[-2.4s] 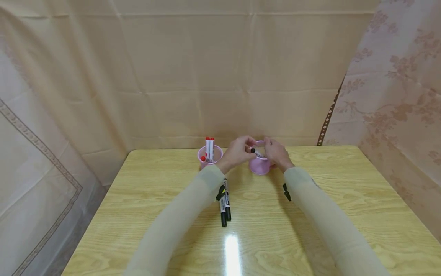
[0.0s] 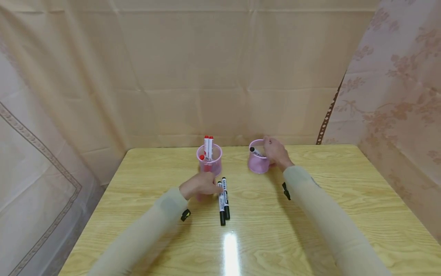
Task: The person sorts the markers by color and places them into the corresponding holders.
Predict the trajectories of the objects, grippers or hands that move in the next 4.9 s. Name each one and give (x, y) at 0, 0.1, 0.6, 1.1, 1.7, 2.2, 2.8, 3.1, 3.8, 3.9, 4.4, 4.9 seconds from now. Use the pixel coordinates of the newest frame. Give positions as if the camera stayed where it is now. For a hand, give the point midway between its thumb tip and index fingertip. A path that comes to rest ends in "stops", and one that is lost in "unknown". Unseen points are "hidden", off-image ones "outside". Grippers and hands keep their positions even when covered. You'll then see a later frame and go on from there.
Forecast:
black-capped white marker: (221, 202) (221, 202) (221, 202) (219, 202) (209, 201) (208, 201) (208, 201) (208, 201) (206, 199) (205, 199) (209, 200) (221, 196)
left hand: (219, 192) (217, 193) (217, 194) (216, 193) (214, 194) (214, 193) (215, 193) (215, 193) (217, 193) (216, 193) (217, 190) (230, 184)

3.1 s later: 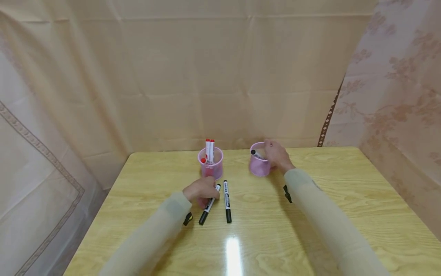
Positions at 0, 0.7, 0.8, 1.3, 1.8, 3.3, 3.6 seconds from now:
black-capped white marker: (209, 204) (207, 202) (206, 202) (210, 203) (222, 199) (248, 160) (251, 155)
left hand: (217, 196) (218, 196) (217, 196) (219, 193) (231, 186) (251, 147) (253, 144)

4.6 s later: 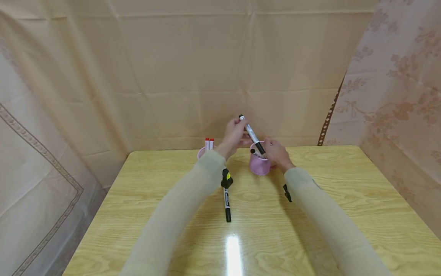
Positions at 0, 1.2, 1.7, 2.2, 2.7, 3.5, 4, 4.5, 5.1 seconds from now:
black-capped white marker: (252, 135) (250, 133) (250, 137) (252, 140) (253, 144) (258, 149) stops
left hand: (248, 121) (248, 120) (249, 125) (249, 126) (252, 131) (260, 140) (262, 146) (261, 144) (260, 148)

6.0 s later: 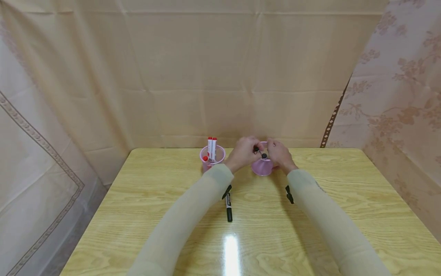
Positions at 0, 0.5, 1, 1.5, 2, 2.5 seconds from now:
left hand: (261, 152) (261, 153) (260, 153) (260, 149) (254, 153) (242, 160)

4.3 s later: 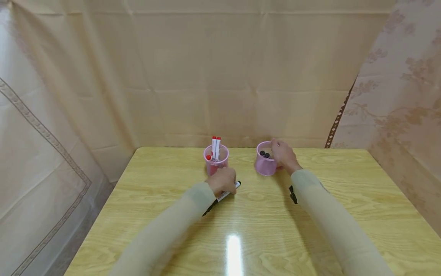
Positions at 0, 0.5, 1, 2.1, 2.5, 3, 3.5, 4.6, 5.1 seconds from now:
black-capped white marker: (225, 195) (224, 195) (225, 195) (230, 194) (233, 186) (242, 166) (243, 163) (253, 144) (254, 130)
left hand: (233, 190) (233, 189) (232, 189) (241, 190) (244, 180) (252, 158) (251, 156) (256, 132) (253, 115)

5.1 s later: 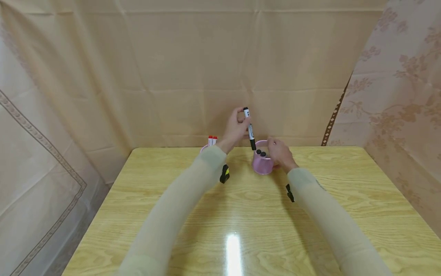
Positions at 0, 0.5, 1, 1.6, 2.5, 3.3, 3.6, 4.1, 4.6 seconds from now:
black-capped white marker: (250, 129) (254, 129) (256, 132) (256, 133) (258, 137) (258, 142) (259, 145) stops
left hand: (249, 113) (254, 114) (256, 117) (257, 118) (260, 123) (260, 128) (261, 133) (265, 137) (262, 133)

